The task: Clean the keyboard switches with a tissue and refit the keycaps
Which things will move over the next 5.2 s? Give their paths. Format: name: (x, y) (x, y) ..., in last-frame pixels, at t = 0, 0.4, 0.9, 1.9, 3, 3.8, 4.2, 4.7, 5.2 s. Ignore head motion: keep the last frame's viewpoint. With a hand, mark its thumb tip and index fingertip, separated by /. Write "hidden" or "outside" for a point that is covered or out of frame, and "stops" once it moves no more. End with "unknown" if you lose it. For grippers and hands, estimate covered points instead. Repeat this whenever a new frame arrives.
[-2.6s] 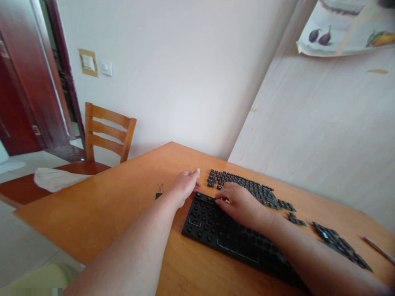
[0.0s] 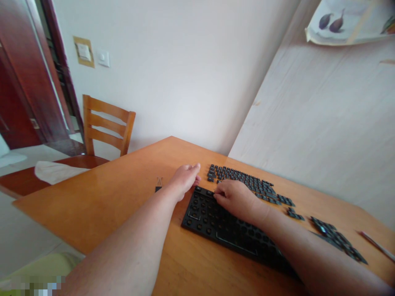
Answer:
left hand: (200, 164)/(200, 174) (200, 164)/(200, 174) (201, 164)/(200, 174) (202, 164)/(200, 174) (207, 178)/(205, 176) (198, 187)/(202, 182) (198, 189)/(201, 183) (208, 187)/(204, 186) (207, 191)/(207, 188)
right hand: (218, 195)/(219, 201) (218, 194)/(221, 203) (222, 197)/(222, 207) (220, 198)/(220, 208) (290, 274)/(303, 295) (297, 277)/outside (307, 277)/outside (304, 272)/(316, 294) (302, 271)/(313, 292)

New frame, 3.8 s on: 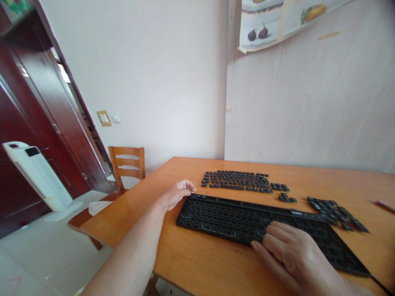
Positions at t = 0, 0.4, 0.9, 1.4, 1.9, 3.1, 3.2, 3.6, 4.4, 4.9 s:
left hand: (190, 195)/(193, 190) (191, 196)/(193, 191) (197, 193)/(196, 192) (198, 196)/(199, 194) (197, 196)/(205, 199) (193, 187)/(196, 188) stops
right hand: (259, 248)/(272, 265) (262, 245)/(274, 262) (262, 242)/(274, 259) (263, 242)/(275, 258) (265, 241)/(277, 257) (255, 211)/(255, 215) (250, 201)/(250, 205) (235, 173)/(237, 178) (222, 171)/(222, 171) (219, 170)/(222, 170)

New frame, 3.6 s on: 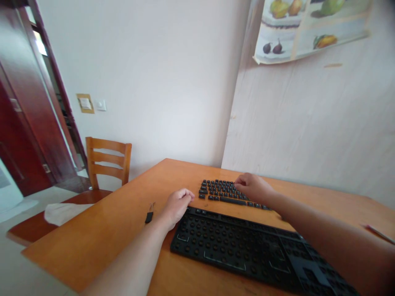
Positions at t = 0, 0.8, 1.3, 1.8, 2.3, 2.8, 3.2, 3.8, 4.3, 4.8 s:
small black keycap: hidden (217, 181) (217, 180) (218, 178) (218, 189) (211, 210) stops
right hand: (238, 186)/(240, 191) (220, 180)/(220, 181) (217, 179)/(219, 179) (217, 178)/(220, 180) (218, 190)/(219, 193) (214, 211)/(214, 213) (213, 213)/(213, 217) stops

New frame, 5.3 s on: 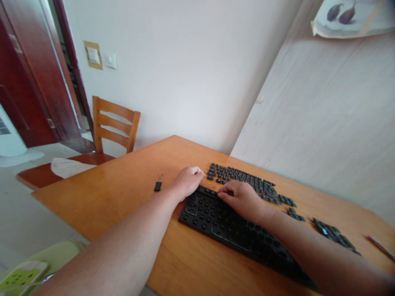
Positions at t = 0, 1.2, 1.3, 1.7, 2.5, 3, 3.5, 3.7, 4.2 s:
right hand: (221, 195)/(220, 199) (221, 196)/(222, 201) (221, 196)/(221, 201) (224, 194)/(221, 199) (224, 200)/(218, 204) (226, 200)/(224, 208) (226, 200)/(221, 203) (226, 201)/(223, 207) (226, 201)/(224, 208)

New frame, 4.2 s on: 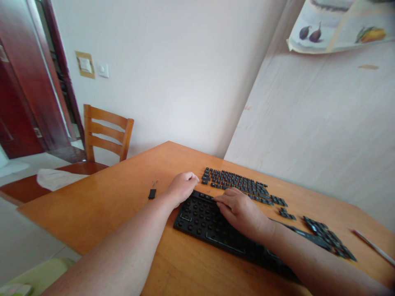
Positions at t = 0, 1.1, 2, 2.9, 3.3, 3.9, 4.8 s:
small black keycap: hidden hidden (222, 172) (221, 193) (219, 199) stops
right hand: (220, 204)/(219, 212) (233, 172)/(231, 176) (222, 170)/(223, 168) (224, 193)/(223, 195) (222, 200)/(221, 202) (222, 201)/(221, 204) (222, 202)/(223, 206)

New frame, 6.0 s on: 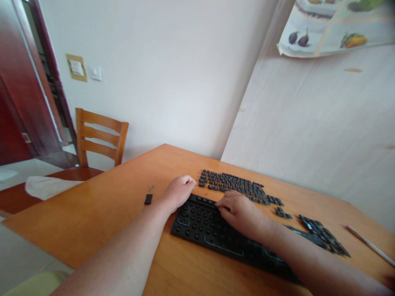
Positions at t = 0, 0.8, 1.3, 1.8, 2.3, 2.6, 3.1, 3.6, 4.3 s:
right hand: (222, 208)/(218, 215) (219, 205)/(214, 211) (217, 206)/(214, 213) (232, 185)/(229, 188) (227, 172)/(228, 172) (223, 172)/(224, 171) stops

